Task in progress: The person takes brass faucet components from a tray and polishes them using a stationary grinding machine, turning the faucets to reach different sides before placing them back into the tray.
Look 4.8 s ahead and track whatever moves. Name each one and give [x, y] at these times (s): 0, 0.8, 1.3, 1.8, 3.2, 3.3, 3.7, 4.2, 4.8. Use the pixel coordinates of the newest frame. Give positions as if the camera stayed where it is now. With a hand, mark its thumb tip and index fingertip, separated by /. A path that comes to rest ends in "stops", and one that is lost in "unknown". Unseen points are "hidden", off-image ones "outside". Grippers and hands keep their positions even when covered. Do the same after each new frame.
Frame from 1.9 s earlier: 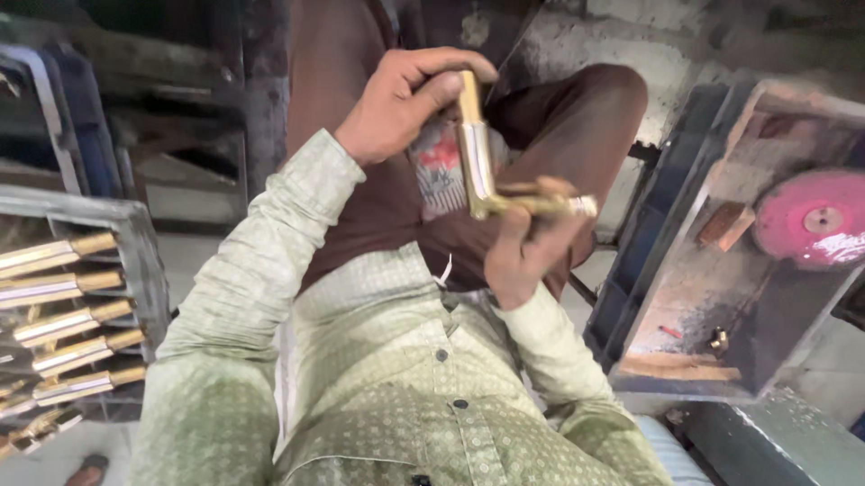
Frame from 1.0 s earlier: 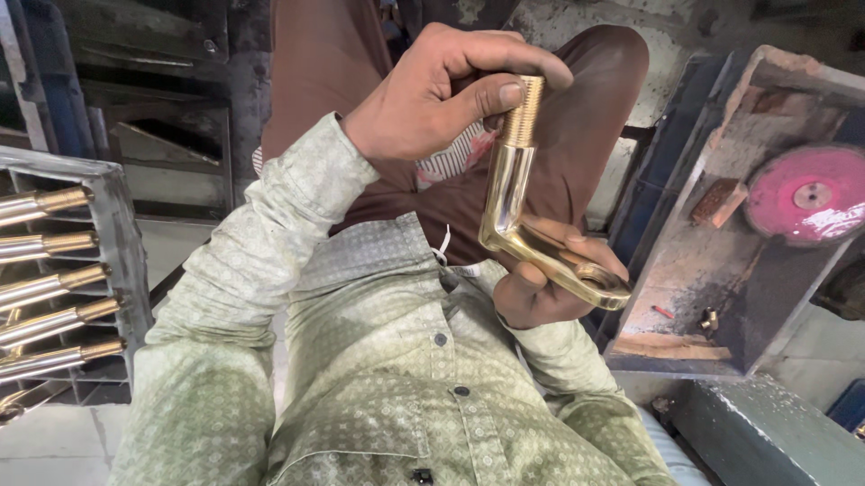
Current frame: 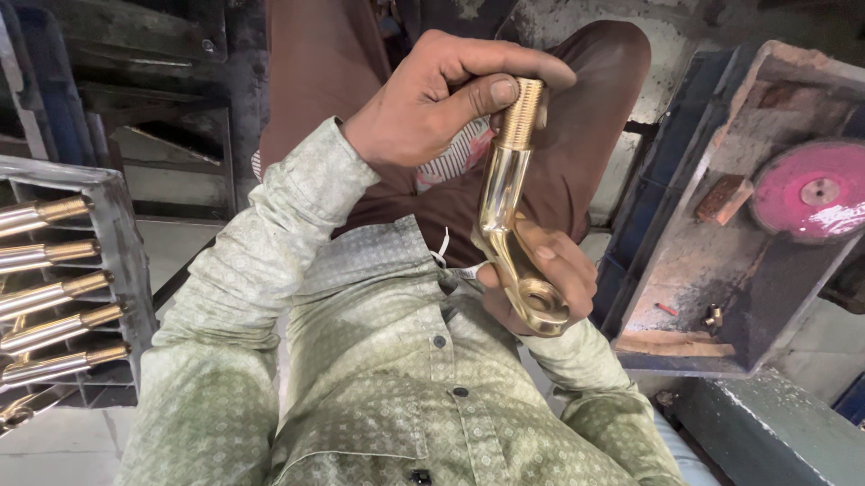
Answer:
bent brass faucet spout with ring end: [499, 213] [498, 210] [529, 111] outside outside outside outside outside [472, 158]
left hand: [521, 93]/[555, 78] [518, 93]/[548, 79] [472, 54]/[489, 31] outside outside outside outside outside [494, 16]/[535, 11]
right hand: [480, 267]/[552, 252] [508, 266]/[573, 236] [594, 93]/[606, 59] outside [528, 8]/outside outside outside outside [484, 222]/[555, 199]

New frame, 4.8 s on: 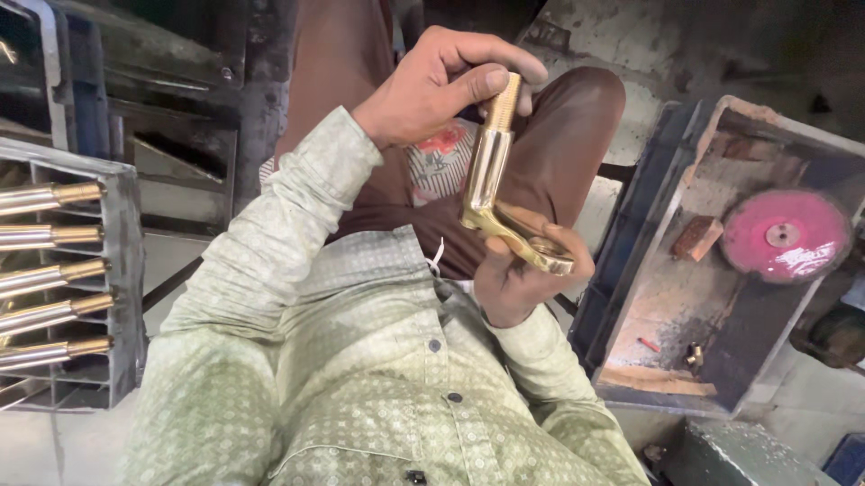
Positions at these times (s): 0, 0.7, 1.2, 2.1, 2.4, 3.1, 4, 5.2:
bent brass faucet spout with ring end: [482, 189] [476, 200] [483, 202] [480, 212] [479, 213] [481, 218] [505, 103] [494, 23]
left hand: [507, 79]/[538, 76] [496, 96]/[530, 100] [489, 88]/[522, 93] [501, 105]/[530, 109] [499, 110]/[531, 106] [502, 112]/[531, 107] [452, 76]/[464, 46] outside
right hand: [491, 244]/[551, 227] [468, 275]/[494, 184] [465, 246]/[482, 201] [458, 258]/[475, 210] [464, 256]/[470, 218] [466, 256]/[466, 229] [521, 131]/[526, 98] [522, 19]/[513, 25]

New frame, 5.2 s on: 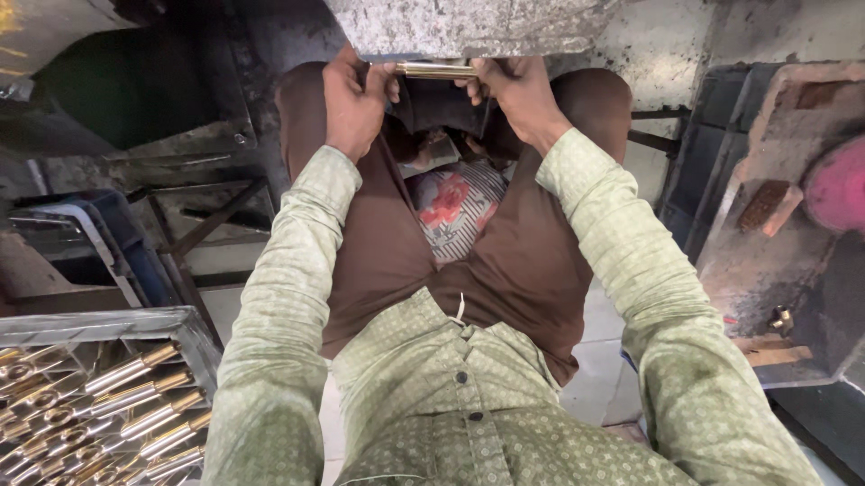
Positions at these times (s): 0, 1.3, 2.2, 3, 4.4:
bent brass faucet spout with ring end: [449, 72] [469, 342] [454, 356] [457, 361] outside
left hand: [387, 63]/[387, 55] [427, 293]/[463, 247] [433, 304]/[460, 266] [439, 319]/[467, 270] outside
right hand: [477, 59]/[471, 65] [468, 358]/[509, 361] [449, 374]/[491, 367] [449, 378]/[475, 352] [441, 237]/[444, 220]

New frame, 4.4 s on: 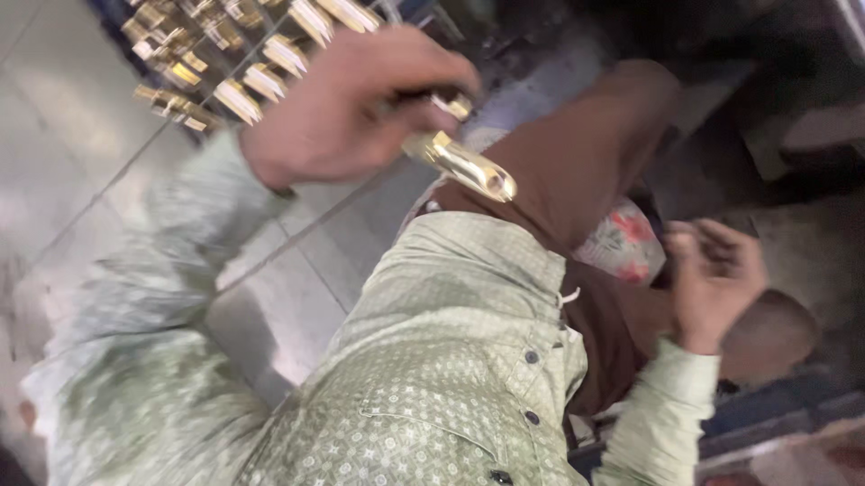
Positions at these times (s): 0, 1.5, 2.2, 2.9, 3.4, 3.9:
bent brass faucet spout with ring end: [446, 151] [172, 28] [185, 43] [192, 47] [195, 9] [196, 23]
left hand: [449, 122]/[464, 89] [217, 74]/[223, 45] [264, 112]/[272, 82] [254, 111]/[259, 92] [270, 63]/[235, 45] [285, 67]/[242, 49]
right hand: [683, 237]/[701, 231] [736, 211]/[737, 212] [702, 196]/[700, 205] [705, 197]/[701, 208] [740, 218]/[729, 224] [747, 216]/[742, 221]

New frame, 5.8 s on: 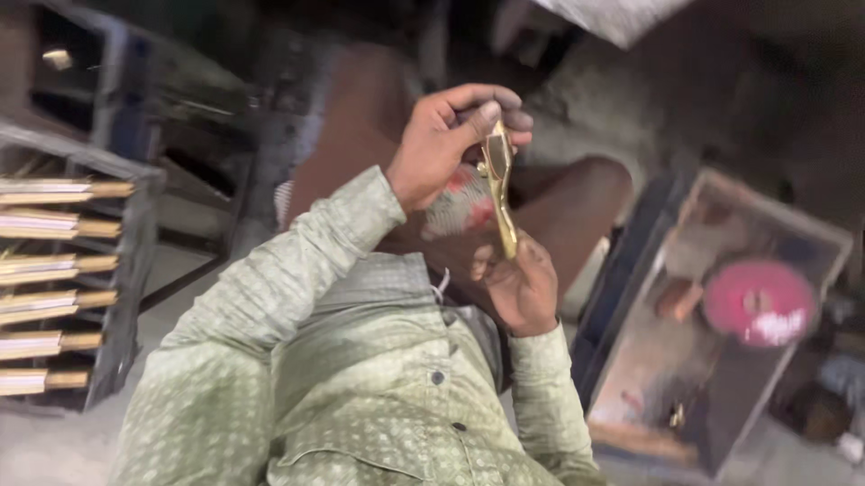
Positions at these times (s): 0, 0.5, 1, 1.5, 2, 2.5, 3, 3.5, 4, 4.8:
straight tapered brass faucet body: [499, 180] [499, 205] [501, 207] [500, 203] [494, 204] [498, 207] [490, 146] [494, 94] [491, 90] [490, 84]
left hand: [494, 111]/[514, 104] [515, 125]/[538, 133] [520, 130]/[547, 128] [512, 130]/[536, 129] [505, 126]/[530, 127] [514, 132]/[540, 130] [480, 91]/[504, 100] [486, 61]/[505, 78] [481, 65]/[497, 71] [487, 69]/[503, 67]
right hand: [526, 243]/[492, 224] [490, 281]/[459, 267] [481, 281]/[455, 267] [483, 276]/[452, 258] [481, 280]/[449, 265] [483, 277]/[453, 241] [488, 210]/[465, 185] [497, 122]/[476, 109] [496, 105]/[475, 94] [497, 95]/[474, 86]

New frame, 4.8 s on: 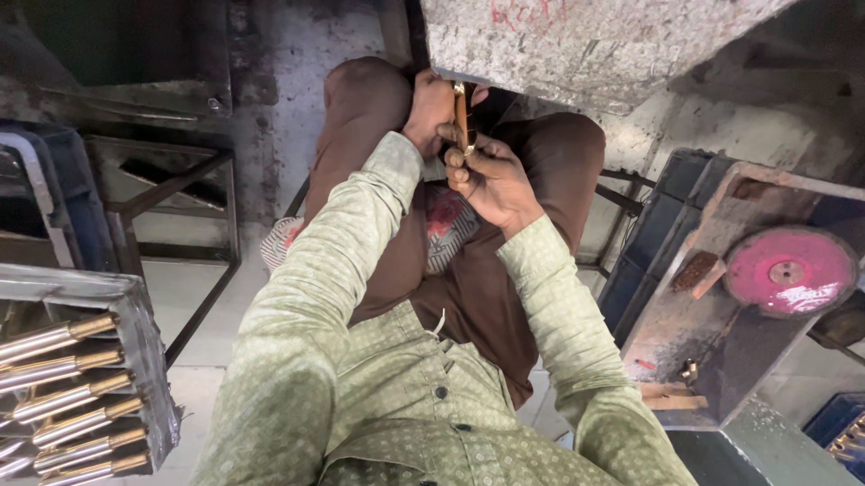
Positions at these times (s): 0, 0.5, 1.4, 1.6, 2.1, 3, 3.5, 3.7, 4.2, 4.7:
straight tapered brass faucet body: [461, 111] [460, 111] [460, 111] [461, 110] [463, 113] [468, 275] [474, 302] [477, 294] [478, 302] [477, 321]
left hand: [457, 76]/[476, 71] [453, 70]/[464, 66] [454, 62]/[461, 65] [457, 68]/[466, 73] [458, 71]/[467, 80] [477, 215]/[513, 217] [489, 248]/[529, 246] [484, 237]/[524, 233] [488, 252]/[530, 244] [483, 276]/[527, 263]
right hand: [469, 150]/[442, 132] [468, 146]/[442, 128] [466, 137]/[443, 122] [468, 139]/[445, 121] [469, 140]/[447, 125] [434, 333]/[421, 297] [447, 363]/[425, 318] [454, 361]/[431, 313] [455, 364]/[432, 317] [450, 380]/[429, 335]

